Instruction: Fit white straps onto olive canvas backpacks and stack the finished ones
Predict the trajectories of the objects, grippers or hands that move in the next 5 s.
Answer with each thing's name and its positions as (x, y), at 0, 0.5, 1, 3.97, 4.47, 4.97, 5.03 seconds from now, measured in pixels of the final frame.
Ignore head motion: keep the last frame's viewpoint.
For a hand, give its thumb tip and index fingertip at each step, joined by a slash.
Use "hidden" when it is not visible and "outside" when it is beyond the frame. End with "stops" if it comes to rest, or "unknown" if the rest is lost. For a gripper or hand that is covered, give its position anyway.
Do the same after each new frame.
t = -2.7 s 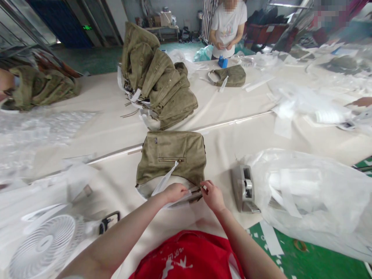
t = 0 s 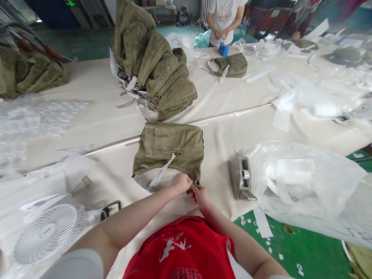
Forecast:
long white wrapping strip: (177, 198) (158, 201) (169, 199) (173, 212) (172, 212) (175, 208) (175, 207)
right hand: (192, 184)/(191, 190) (193, 183)/(192, 192) (192, 183)/(191, 191) (203, 191)/(204, 195) (188, 193)/(188, 196) stops

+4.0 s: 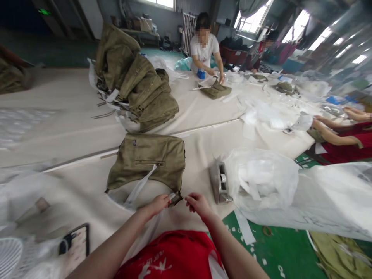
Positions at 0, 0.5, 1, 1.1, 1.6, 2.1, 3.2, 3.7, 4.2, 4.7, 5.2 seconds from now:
long white wrapping strip: (155, 226) (153, 226) (157, 221) (157, 220) (159, 220) hidden (149, 217) (153, 205) (154, 202) (169, 190) (171, 188)
left hand: (173, 197)/(170, 203) (174, 197)/(171, 205) (172, 201)/(168, 205) (171, 202)/(168, 205) (170, 199)/(168, 206) (166, 206)/(169, 208) (163, 197)/(165, 207) (148, 200)/(154, 216) (136, 213)/(136, 226) (136, 211)/(134, 223) (140, 205)/(137, 215)
right hand: (186, 198)/(186, 202) (171, 203)/(171, 207) (170, 205)/(170, 209) (170, 205)/(170, 208) (170, 206)/(172, 211) (168, 192)/(169, 207) unknown

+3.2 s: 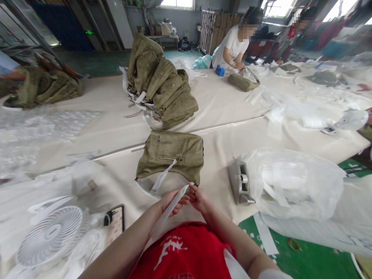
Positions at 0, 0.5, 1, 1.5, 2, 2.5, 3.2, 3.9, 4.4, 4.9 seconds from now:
long white wrapping strip: (172, 206) (175, 196) (176, 193) (189, 183) (191, 182) (193, 183) (193, 184) (193, 183) (175, 190) (179, 191)
left hand: (184, 190)/(185, 199) (171, 190)/(176, 206) (162, 201)/(161, 212) (161, 199)/(160, 209) (164, 194)/(162, 202) (165, 197)/(162, 205) (167, 193)/(163, 203) (170, 199)/(167, 208) (145, 186)/(146, 190) (145, 194)/(146, 200)

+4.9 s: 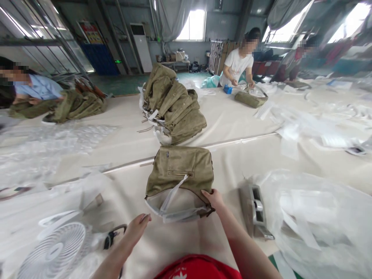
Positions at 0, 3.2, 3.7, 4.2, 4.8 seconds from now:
olive canvas backpack: (181, 173) (182, 150) stops
olive canvas backpack: hidden (200, 152) (174, 190) (174, 198) (173, 198)
small white wrapping piece: hidden hidden hidden (137, 219) (153, 211)
right hand: (202, 191)/(205, 194) (213, 153)/(212, 150) (216, 188)/(213, 188) (197, 197)/(200, 195) (189, 207)/(191, 210)

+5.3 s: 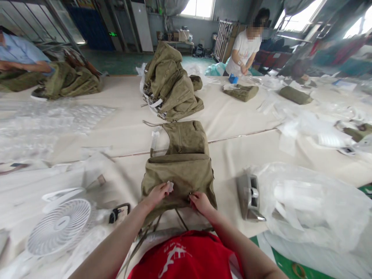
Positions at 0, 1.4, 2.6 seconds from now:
small white wrapping piece: (170, 187) (189, 194) (187, 193)
left hand: (171, 184)/(172, 191) (189, 193)/(188, 198) (187, 192)/(187, 195)
right hand: (190, 196)/(190, 202) (192, 193)/(194, 196) (190, 193)/(190, 196)

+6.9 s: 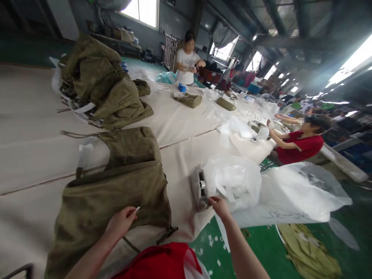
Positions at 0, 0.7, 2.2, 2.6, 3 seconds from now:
small white wrapping piece: (137, 209) (137, 208) (134, 216) (133, 216) (132, 217)
left hand: (135, 211)/(137, 212) (135, 211)/(138, 211) (131, 218)/(135, 216) (131, 222)/(134, 215) (129, 220)/(129, 217)
right hand: (209, 198)/(207, 200) (209, 218)/(209, 223) (131, 217)/(136, 222) (134, 217)/(135, 220) (137, 217)/(137, 219)

